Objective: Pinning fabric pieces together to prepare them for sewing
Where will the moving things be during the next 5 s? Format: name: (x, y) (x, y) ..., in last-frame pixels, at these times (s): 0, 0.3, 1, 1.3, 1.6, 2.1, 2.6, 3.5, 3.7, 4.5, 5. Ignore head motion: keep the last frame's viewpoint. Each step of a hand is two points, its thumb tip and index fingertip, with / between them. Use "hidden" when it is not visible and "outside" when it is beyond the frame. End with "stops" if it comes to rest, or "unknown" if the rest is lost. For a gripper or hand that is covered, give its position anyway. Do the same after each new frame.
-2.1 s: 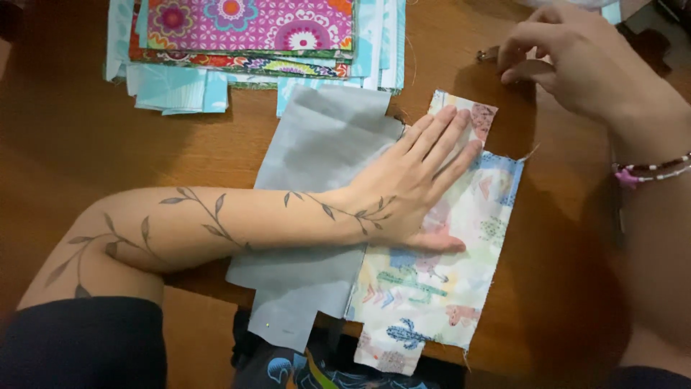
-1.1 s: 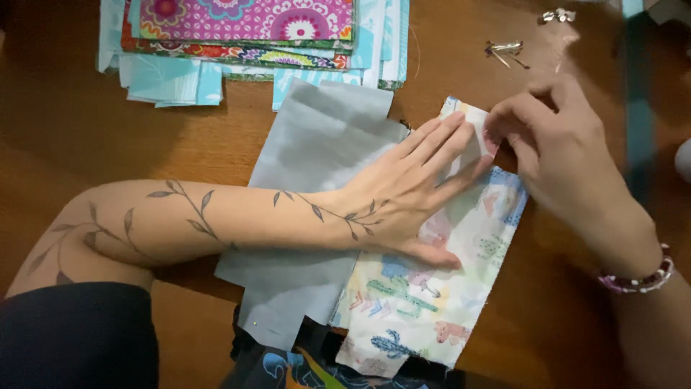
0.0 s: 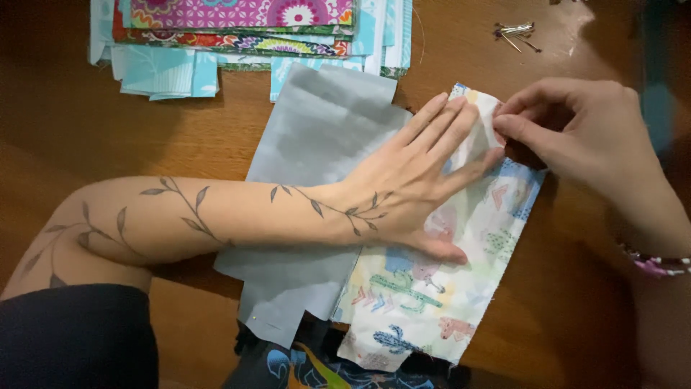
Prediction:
gray and pastel printed fabric assembly: (365, 244) (363, 240) (370, 228) (374, 225) (374, 223) (374, 223) (377, 226) (377, 221) (378, 222) (382, 234) (401, 239)
left hand: (466, 266)/(510, 147) (461, 270)/(508, 149) (449, 270)/(506, 150) (447, 270)/(499, 158) (442, 274)/(506, 157) (443, 271)/(504, 158) (447, 269)/(512, 161) (443, 276)/(513, 152) (446, 272)/(514, 155) (419, 84)/(374, 26) (343, 134)/(330, 120)
right hand: (497, 121)/(498, 118) (503, 117)/(501, 121) (492, 118)/(495, 119) (492, 120)/(497, 119) (489, 121)/(497, 118) (483, 123)/(497, 120) (489, 128)/(522, 118) (495, 119)/(501, 118) (486, 114)/(513, 111) (513, 132)/(527, 120) (397, 305)/(382, 281)

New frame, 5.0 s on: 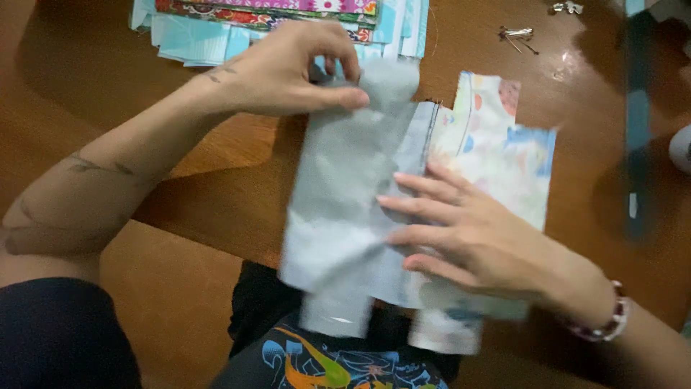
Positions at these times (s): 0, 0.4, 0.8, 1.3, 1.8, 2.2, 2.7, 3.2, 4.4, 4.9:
gray and pastel printed fabric assembly: (416, 194) (493, 251) (477, 229) (469, 220) (462, 210) (458, 207) (452, 209) (455, 211) (451, 218) (456, 225)
left hand: (366, 102)/(354, 89) (403, 227)/(390, 199) (367, 206)/(376, 121) (366, 194)/(362, 177) (400, 220)/(404, 194) (417, 312)/(423, 213) (401, 306)/(400, 208) (401, 310)/(390, 204) (425, 243)/(406, 157) (430, 246)/(410, 159)
right hand: (407, 266)/(392, 246) (451, 219)/(456, 191) (428, 232)/(449, 148) (440, 212)/(427, 161) (447, 181)/(421, 147) (430, 189)/(411, 148) (426, 201)/(407, 156) (423, 205)/(399, 153) unknown

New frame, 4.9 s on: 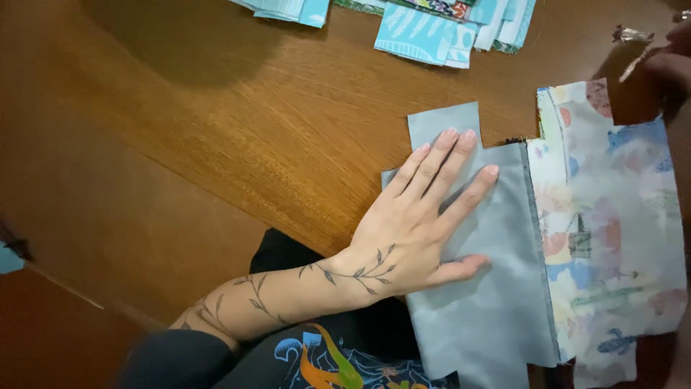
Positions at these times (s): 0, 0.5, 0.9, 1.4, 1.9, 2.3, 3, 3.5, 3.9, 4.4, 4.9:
left hand: (493, 261)/(496, 167) (492, 261)/(494, 164) (489, 263)/(470, 147) (495, 261)/(467, 142) (492, 267)/(467, 147) (485, 269)/(468, 145) (481, 274)/(470, 153) (478, 273)/(472, 153) (479, 274)/(474, 151) (483, 273)/(474, 149) (481, 267)/(475, 154)

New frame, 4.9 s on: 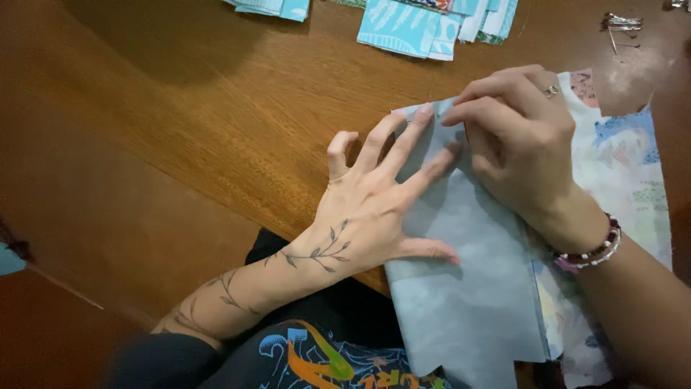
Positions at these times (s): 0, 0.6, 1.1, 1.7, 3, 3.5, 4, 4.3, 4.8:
gray and pastel printed fabric assembly: (529, 243) (530, 248) (530, 248) (530, 247) (529, 245) (527, 257) (536, 344) (532, 334) (527, 348)
straight sewing pin: (438, 118) (436, 118) (439, 113) (434, 114) (490, 213) stops
left hand: (461, 262)/(454, 147) (466, 260)/(457, 154) (464, 259)/(455, 156) (462, 258)/(451, 161) (457, 282)/(465, 206) (449, 295)/(464, 233) outside outside outside
right hand: (471, 105)/(450, 119) (462, 109)/(441, 115) (454, 116)/(443, 116) (452, 119)/(437, 124) (450, 126)/(444, 123) (455, 161)/(452, 129) (492, 210)/(507, 174) (485, 198)/(505, 181) (454, 307)/(485, 185)

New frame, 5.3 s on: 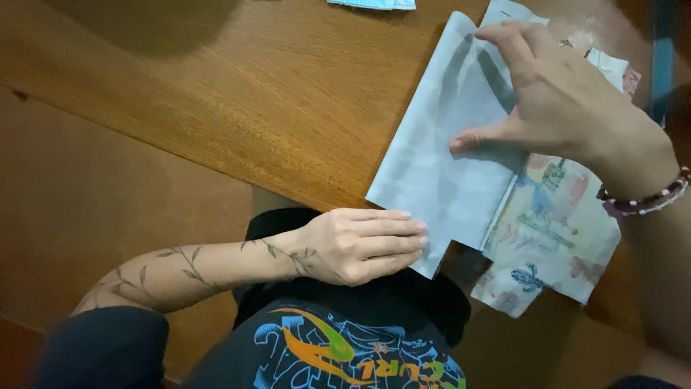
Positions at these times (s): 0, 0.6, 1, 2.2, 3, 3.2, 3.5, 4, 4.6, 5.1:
gray and pastel printed fabric assembly: (520, 164) (512, 169) (517, 174) (517, 176) outside outside outside outside outside outside
left hand: (410, 260)/(426, 253) (410, 263)/(421, 253) (433, 239)/(437, 226) (394, 175)/(461, 37) (591, 166)/(647, 108) outside outside outside outside outside
right hand: (457, 152)/(480, 33) (433, 201)/(486, 26) (439, 198)/(487, 31) (439, 206)/(486, 35) outside outside unknown

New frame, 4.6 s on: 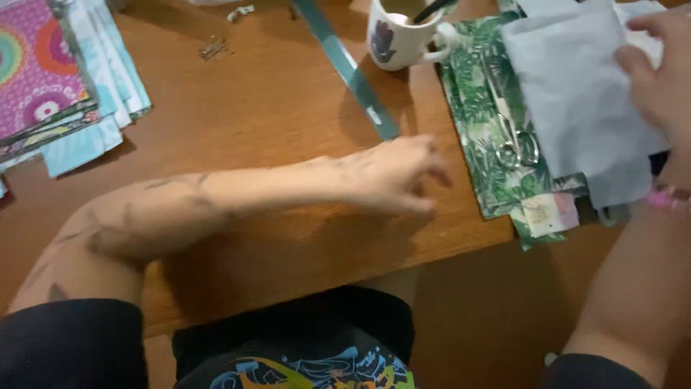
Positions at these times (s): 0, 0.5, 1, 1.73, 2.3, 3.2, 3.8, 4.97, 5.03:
gray and pastel printed fabric assembly: (605, 92) (372, 85) hidden hidden hidden hidden hidden hidden hidden
pink mandala fabric panel with zipper: (32, 65) (32, 65) (32, 65) outside outside (167, 208) (284, 184) stops
left hand: (433, 209)/(448, 188) (129, 264)/(147, 242) outside outside outside (13, 309)/(55, 263) outside outside outside
right hand: (621, 48)/(628, 26) (284, 132)/(277, 106) (109, 178)/(99, 172) (147, 176)/(140, 170) (150, 183)/(142, 177) (115, 209)/(137, 143) (231, 149)/(222, 112) (224, 145)/(219, 107) (228, 143)/(221, 106)

